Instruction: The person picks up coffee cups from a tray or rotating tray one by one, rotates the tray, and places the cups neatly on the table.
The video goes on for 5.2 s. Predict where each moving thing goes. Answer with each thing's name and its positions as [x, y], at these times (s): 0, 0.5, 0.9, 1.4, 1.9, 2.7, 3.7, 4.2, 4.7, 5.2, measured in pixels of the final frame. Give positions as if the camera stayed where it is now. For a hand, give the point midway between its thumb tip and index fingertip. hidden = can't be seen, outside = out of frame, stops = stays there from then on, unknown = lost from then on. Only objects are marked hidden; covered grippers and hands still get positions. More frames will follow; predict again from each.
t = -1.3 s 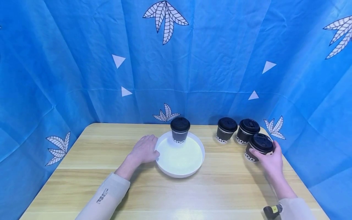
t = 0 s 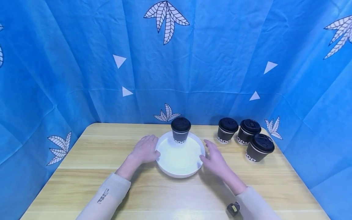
black lidded coffee cup: [180, 130] [181, 131] [184, 130] [187, 131] [191, 133] [196, 137] [198, 142] [198, 142] [197, 142] [200, 139]
right hand: [201, 148] [202, 149] [200, 153] [199, 156] [204, 147] [202, 153] [200, 144] [196, 143] [196, 143] [198, 140]

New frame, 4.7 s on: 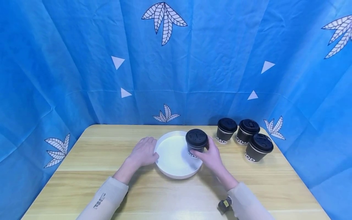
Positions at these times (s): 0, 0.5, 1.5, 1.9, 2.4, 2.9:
black lidded coffee cup: [196, 142] [199, 140] [217, 139] [223, 142] [228, 144] [232, 145]
right hand: [195, 143] [198, 141] [215, 139] [221, 141] [227, 143] [231, 144]

